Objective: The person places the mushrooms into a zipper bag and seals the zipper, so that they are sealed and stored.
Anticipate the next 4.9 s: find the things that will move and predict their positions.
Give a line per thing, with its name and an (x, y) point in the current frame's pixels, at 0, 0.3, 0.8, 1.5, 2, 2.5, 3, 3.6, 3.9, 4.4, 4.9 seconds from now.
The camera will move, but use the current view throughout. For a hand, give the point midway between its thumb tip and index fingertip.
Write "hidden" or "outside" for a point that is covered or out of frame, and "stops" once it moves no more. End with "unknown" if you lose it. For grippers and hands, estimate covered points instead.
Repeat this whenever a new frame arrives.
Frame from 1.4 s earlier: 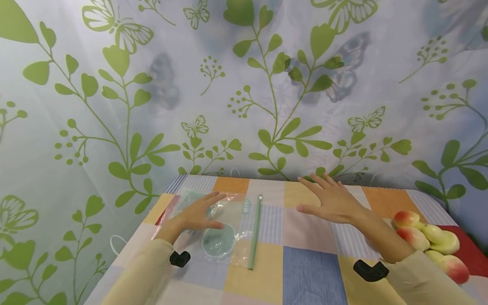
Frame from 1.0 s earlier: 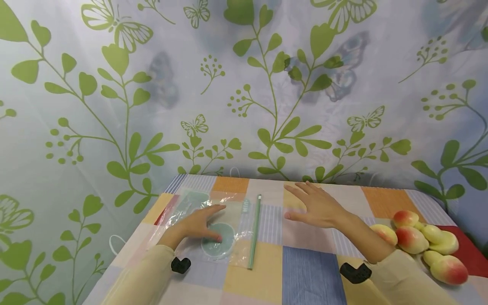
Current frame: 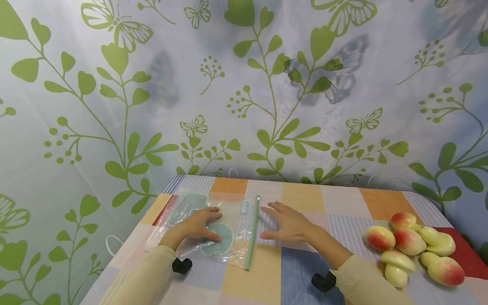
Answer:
left hand: (224, 228) (224, 228) (224, 228) (224, 226) (222, 225) (221, 222) (221, 221) (228, 215) (225, 218) (231, 223) (233, 225)
right hand: (265, 222) (262, 226) (259, 229) (255, 230) stops

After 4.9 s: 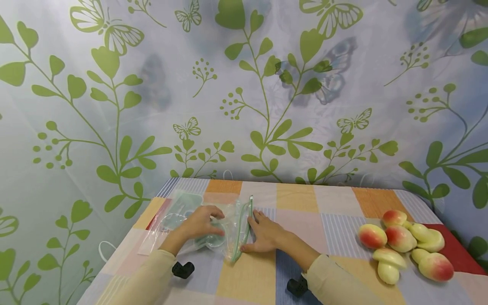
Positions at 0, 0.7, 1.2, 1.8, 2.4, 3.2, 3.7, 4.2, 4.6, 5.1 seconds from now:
left hand: (227, 227) (233, 218) (231, 221) (237, 221) (229, 222) (232, 220) (233, 221) (235, 231) (239, 235) (240, 237)

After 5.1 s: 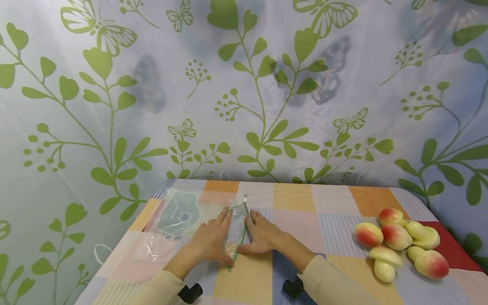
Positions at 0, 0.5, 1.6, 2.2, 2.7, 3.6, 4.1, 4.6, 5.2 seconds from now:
right hand: (245, 233) (244, 233) (246, 236) (250, 230) (262, 223) (290, 222) (312, 222) (344, 236) (381, 253)

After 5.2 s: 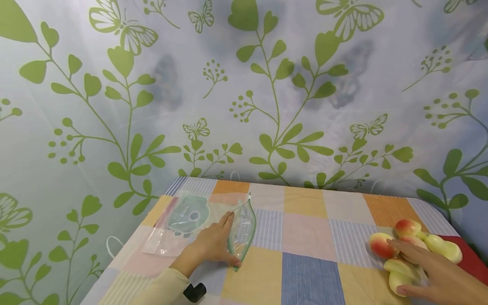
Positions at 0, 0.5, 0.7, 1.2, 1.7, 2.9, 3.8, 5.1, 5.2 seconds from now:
pale yellow toy mushroom: (401, 276) (401, 276) (400, 276) (401, 272) (393, 263) (346, 241) (307, 230) (256, 221) (252, 222)
right hand: (396, 264) (402, 271) (404, 273) (405, 268) (400, 261) (350, 239) (311, 227) (260, 219) (257, 219)

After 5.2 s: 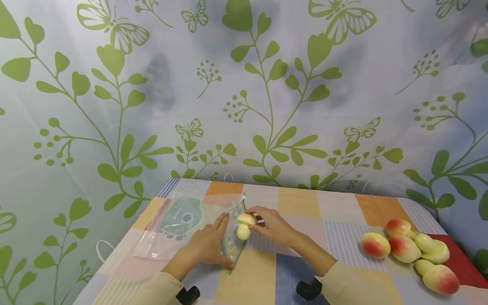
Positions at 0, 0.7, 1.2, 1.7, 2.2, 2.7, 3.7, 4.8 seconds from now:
pale yellow toy mushroom: (245, 225) (237, 223) (237, 220) (237, 220) (228, 214) (223, 211) stops
right hand: (250, 222) (241, 220) (240, 218) (242, 219) (240, 222) (241, 220) (239, 218) (265, 214)

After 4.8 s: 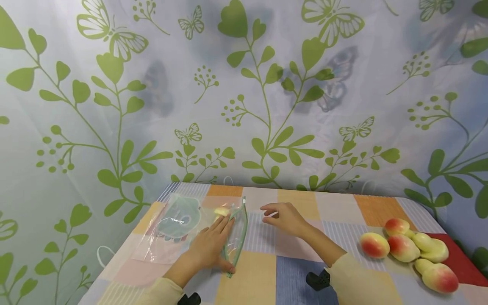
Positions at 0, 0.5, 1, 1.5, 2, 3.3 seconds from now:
right hand: (264, 216) (280, 216) (293, 220) (307, 222) (322, 224) (389, 242)

